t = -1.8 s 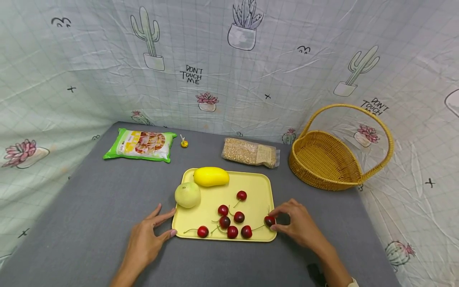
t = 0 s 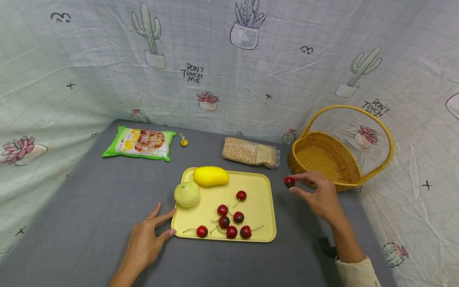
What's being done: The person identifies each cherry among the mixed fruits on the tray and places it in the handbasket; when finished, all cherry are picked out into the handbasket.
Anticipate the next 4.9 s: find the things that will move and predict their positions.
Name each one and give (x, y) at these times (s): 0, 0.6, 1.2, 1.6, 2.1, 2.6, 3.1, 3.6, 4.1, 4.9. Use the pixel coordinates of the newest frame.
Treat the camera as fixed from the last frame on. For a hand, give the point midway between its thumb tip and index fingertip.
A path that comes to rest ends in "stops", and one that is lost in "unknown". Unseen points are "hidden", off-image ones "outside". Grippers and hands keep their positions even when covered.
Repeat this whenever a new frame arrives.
dark red cherry: (289, 183) (302, 168) (310, 158) (310, 154) (308, 154) (307, 156) stops
right hand: (291, 184) (304, 169) (310, 158) (311, 154) (309, 155) (307, 157) (306, 158) (309, 151) (305, 145) (264, 173)

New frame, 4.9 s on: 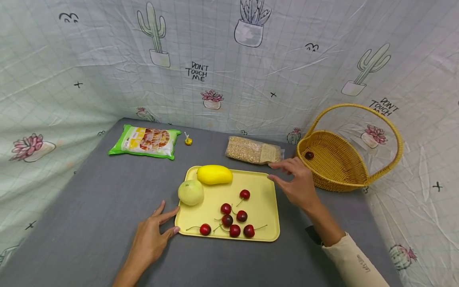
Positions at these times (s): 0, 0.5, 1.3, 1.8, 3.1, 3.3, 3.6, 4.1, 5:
red cherry: (245, 195) (245, 195) (245, 194) (248, 194) (274, 170) (282, 165) (294, 161) (309, 156) (321, 152)
right hand: (268, 172) (250, 188) (242, 198) (245, 197) (272, 172) (280, 166) (292, 162) (307, 157) (320, 152)

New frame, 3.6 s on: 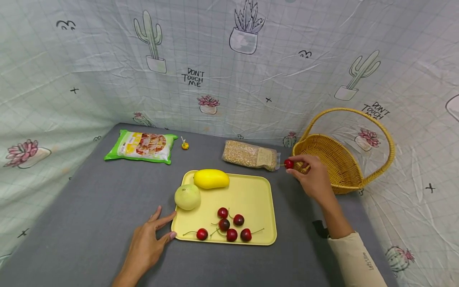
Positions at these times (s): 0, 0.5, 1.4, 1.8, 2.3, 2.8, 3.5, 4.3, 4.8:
red cherry: (289, 164) (304, 160) (316, 156) (318, 156) (319, 158) (317, 161) stops
right hand: (287, 165) (303, 161) (315, 155) (318, 155) (319, 158) (317, 161) (320, 156) (311, 152) (294, 173)

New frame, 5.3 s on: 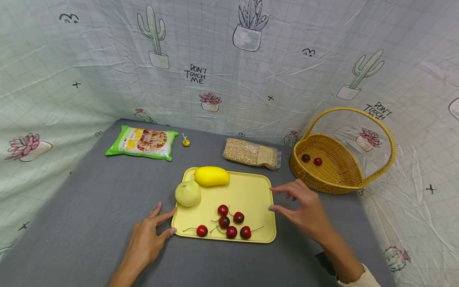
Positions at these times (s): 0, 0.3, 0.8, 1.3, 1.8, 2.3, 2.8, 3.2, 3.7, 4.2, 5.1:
dark red cherry: (245, 232) (245, 232) (245, 232) (245, 233) (247, 228) (258, 212) (273, 198) (288, 183) (305, 170) (316, 161) (323, 156)
right hand: (270, 201) (256, 219) (245, 235) (243, 237) (246, 232) (258, 216) (273, 202) (288, 186) (306, 171) (317, 162) (324, 155)

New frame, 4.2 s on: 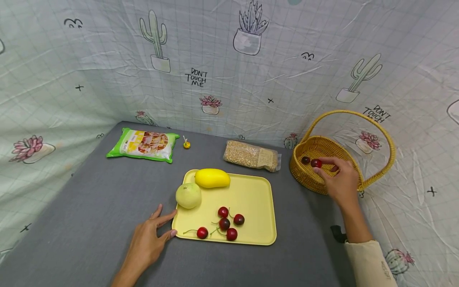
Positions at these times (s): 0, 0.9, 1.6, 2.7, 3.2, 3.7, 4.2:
dark red cherry: (316, 163) (323, 158) (324, 163) (320, 170) stops
right hand: (317, 164) (324, 157) (324, 163) (321, 168) (321, 157) (310, 159) (287, 175)

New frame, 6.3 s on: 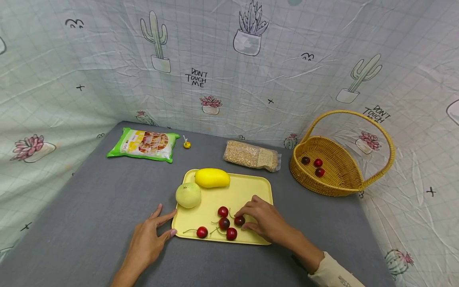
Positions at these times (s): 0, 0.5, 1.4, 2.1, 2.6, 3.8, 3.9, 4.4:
dark red cherry: (240, 220) (244, 213) (263, 195) (287, 176) (306, 167) (327, 159) (328, 159) (329, 163)
right hand: (236, 224) (242, 217) (260, 198) (285, 179) (305, 169) (326, 159) (327, 159) (329, 162)

